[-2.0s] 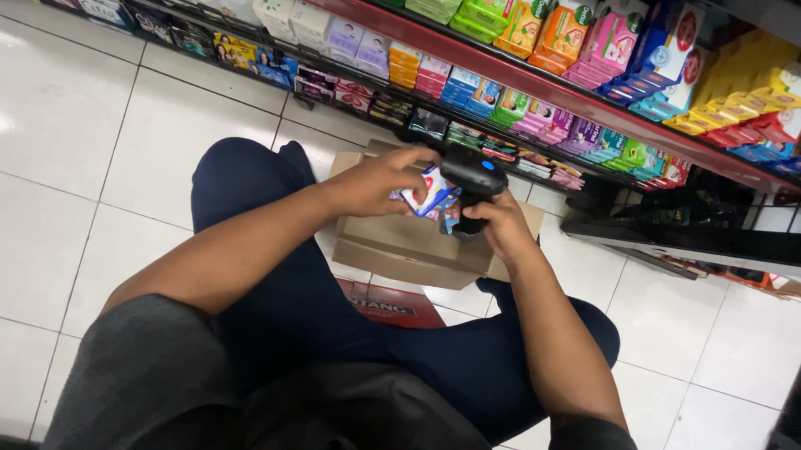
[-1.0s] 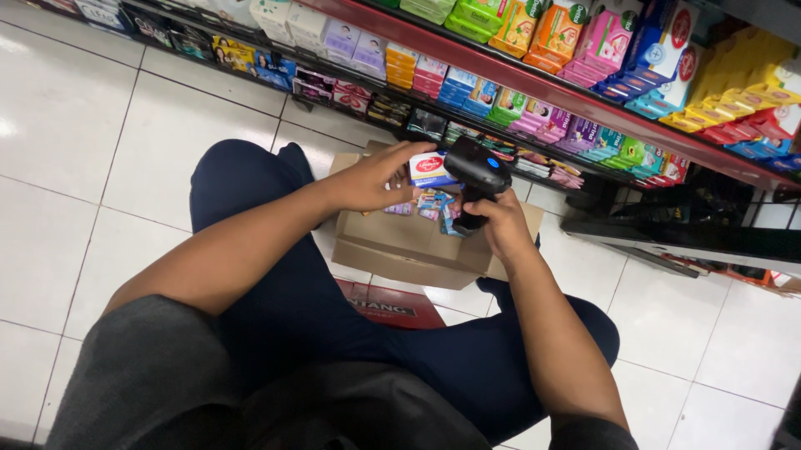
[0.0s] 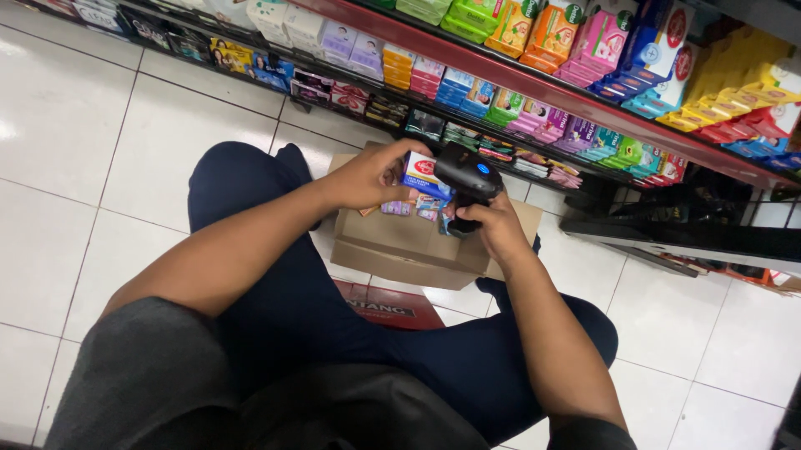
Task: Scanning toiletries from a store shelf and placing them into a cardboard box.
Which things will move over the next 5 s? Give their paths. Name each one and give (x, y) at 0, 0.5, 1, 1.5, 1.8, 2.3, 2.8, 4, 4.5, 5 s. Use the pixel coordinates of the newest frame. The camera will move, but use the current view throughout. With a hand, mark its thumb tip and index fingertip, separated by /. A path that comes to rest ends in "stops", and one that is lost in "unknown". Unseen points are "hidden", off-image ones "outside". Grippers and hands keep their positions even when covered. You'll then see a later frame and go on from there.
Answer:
black barcode scanner: (468, 176) (457, 182) (476, 188) (585, 197) (585, 192) (585, 193) (583, 191) (557, 192) (539, 175) (528, 170)
dark blue and white Lifebuoy soap bar: (425, 175) (428, 155) (467, 147) (683, 53) (687, 50) (684, 50) (694, 52) hidden hidden hidden
light blue soap bar with yellow stripe: hidden hidden hidden (462, 211) (462, 211) (462, 211) (462, 211) (462, 211) (455, 203) (447, 193)
left hand: (415, 197)/(427, 156) (418, 201)/(425, 134) (448, 187)/(473, 120) (642, 98)/(689, 2) (670, 78)/(693, 5) (661, 85)/(674, 18) (667, 88)/(677, 30) (443, 231)/(446, 224) (440, 226)/(444, 219) (443, 233)/(449, 217)
right hand: (463, 214)/(460, 178) (455, 216)/(449, 194) (469, 222)/(468, 204) (563, 223)/(567, 199) (564, 219)/(569, 195) (563, 221)/(568, 195) (563, 220)/(568, 195) (542, 219)/(542, 201) (524, 205)/(520, 190) (514, 201)/(513, 186)

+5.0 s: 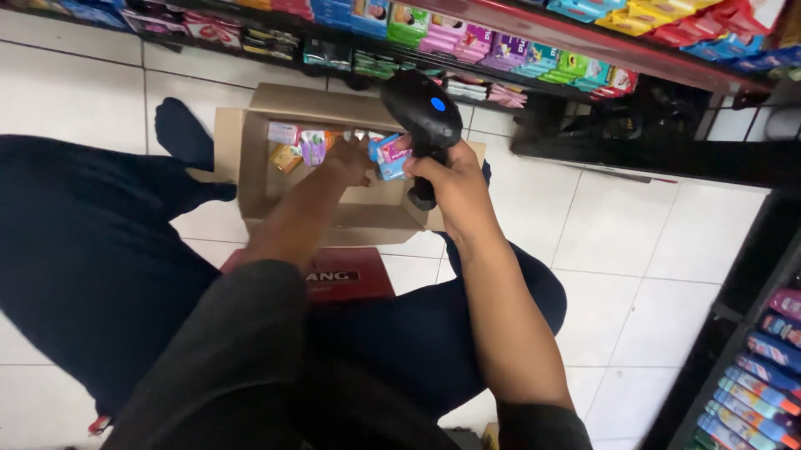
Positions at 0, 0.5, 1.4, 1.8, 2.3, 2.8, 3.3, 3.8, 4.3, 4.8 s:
black barcode scanner: (423, 116) (424, 114) (369, 135) (359, 154) (346, 174) (357, 155) (357, 154) (358, 152) (361, 142) (355, 175)
light blue soap bar with yellow stripe: (337, 155) (306, 149) (308, 100) (307, 106) (298, 98) (308, 104) (308, 107) (307, 108) (301, 104) (322, 145)
left hand: (368, 188)/(374, 166) (298, 188)/(297, 153) (300, 121)/(288, 69) (286, 88)/(300, 85) (274, 72)/(293, 70) (279, 80)/(302, 77) (279, 75)/(305, 83) (282, 78)/(304, 84) (294, 89)/(303, 85) (308, 159)/(324, 129)
right hand: (410, 165)/(408, 142) (415, 163)/(409, 136) (373, 180)/(373, 141) (380, 190)/(372, 147) (370, 206)/(351, 160) (378, 189)/(374, 151) (381, 190)/(376, 150) (381, 189)/(376, 149) (377, 180)/(379, 137) (337, 194)/(369, 115)

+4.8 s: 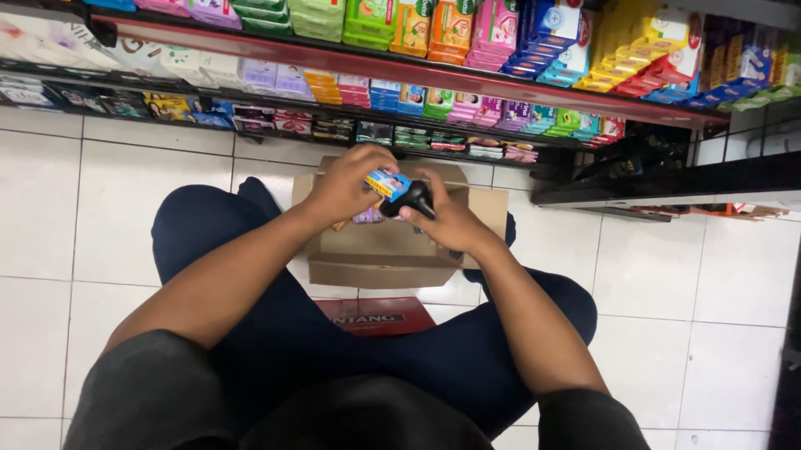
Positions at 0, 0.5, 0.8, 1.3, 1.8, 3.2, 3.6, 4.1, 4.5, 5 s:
black barcode scanner: (412, 201) (401, 217) (396, 213) (405, 220) (410, 200) stops
light blue soap bar with yellow stripe: (387, 185) (392, 200) (392, 185) (413, 192) (693, 157) (719, 103) (728, 100) (734, 89) (735, 82) (734, 78)
left hand: (381, 191)/(394, 169) (384, 207)/(400, 184) (394, 205)/(386, 141) (399, 219)/(393, 215) (405, 198)/(392, 196) (406, 204)/(394, 206) stops
right hand: (401, 213)/(420, 162) (393, 219)/(403, 190) (405, 204)/(409, 181) (437, 198)/(427, 189) (699, 196)/(693, 161) (696, 125)/(743, 127) (680, 139)/(725, 127) (684, 144)/(740, 109) (678, 144)/(739, 102) (678, 142)/(743, 98)

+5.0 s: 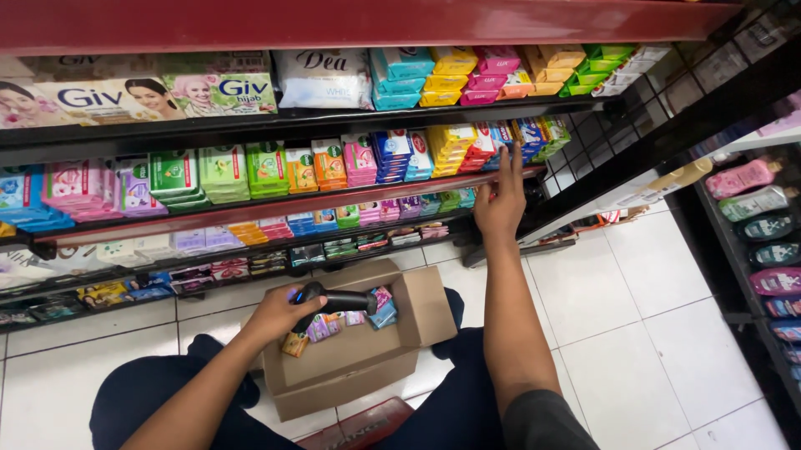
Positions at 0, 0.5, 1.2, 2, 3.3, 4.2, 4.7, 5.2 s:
black barcode scanner: (325, 300) (326, 301) (329, 310) (327, 323) (355, 324) (349, 323) (350, 307) (332, 288)
yellow Dettol soap bar: (295, 344) (295, 344) hidden hidden hidden (289, 344) (296, 300) (277, 272)
left hand: (324, 302)/(312, 306) (325, 302)/(312, 306) (337, 324)/(335, 299) (324, 332)/(320, 310) (304, 343)/(301, 340) (300, 362)/(303, 354) (289, 326)/(295, 303) (271, 286)/(271, 267)
right hand: (490, 182)/(506, 144) (492, 183)/(505, 144) (333, 346)/(325, 318) (349, 330)/(341, 314) (371, 324)/(364, 313) (372, 317)/(357, 311) (371, 310)/(357, 291) (348, 308)/(345, 279)

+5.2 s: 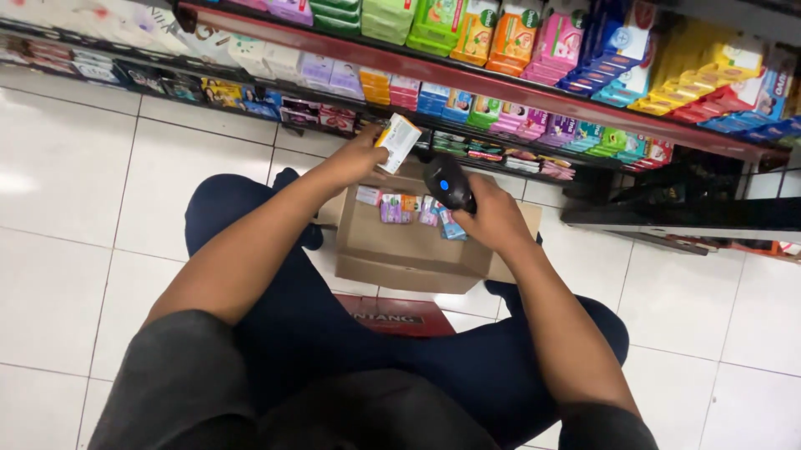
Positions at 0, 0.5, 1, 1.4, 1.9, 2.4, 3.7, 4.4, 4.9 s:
yellow Dettol soap bar: (397, 143) (396, 142) (398, 135) (396, 130) (398, 130) (399, 132) (372, 112) outside outside
left hand: (387, 155)/(392, 134) (390, 136)/(393, 133) (390, 127)/(391, 123) (394, 133)/(393, 104) (394, 134)/(393, 104) (396, 135)/(395, 108) (387, 155)/(354, 85) outside outside
right hand: (456, 214)/(466, 183) (453, 216)/(458, 189) (446, 212)/(449, 192) (456, 200)/(458, 190) (457, 201)/(459, 191) (456, 203)/(459, 189) (455, 200)/(456, 189) (458, 200)/(461, 185) (458, 200)/(463, 186)

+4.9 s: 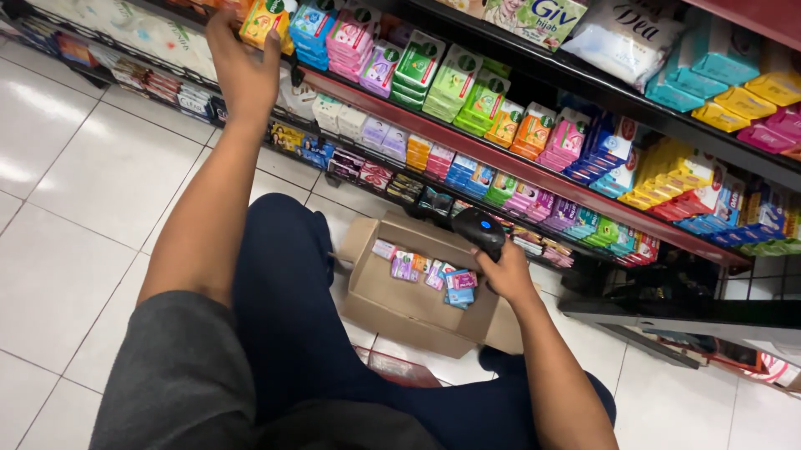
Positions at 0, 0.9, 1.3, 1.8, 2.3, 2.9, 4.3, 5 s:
black barcode scanner: (479, 233) (480, 231) (479, 231) (471, 243) (454, 291) (452, 280) (448, 264) (461, 238)
yellow Dettol soap bar: (267, 21) (279, 9) (282, 8) (276, 22) hidden hidden hidden hidden
lavender Dettol soap bar: (412, 273) (412, 273) (412, 273) (412, 273) hidden hidden (407, 186) (420, 191)
left hand: (271, 39)/(235, 10) (279, 21)/(267, 6) (280, 19)/(271, 6) (382, 135)/(387, 126) (430, 297)/(427, 288) (407, 285)/(406, 276) (399, 187)/(397, 194) (415, 186)/(429, 196)
right hand: (475, 251)/(481, 242) (475, 250)/(481, 242) (475, 251)/(480, 243) (473, 263)/(478, 238) (466, 308)/(471, 287) (466, 294)/(469, 279) (460, 286)/(465, 268) (459, 259)/(464, 243)

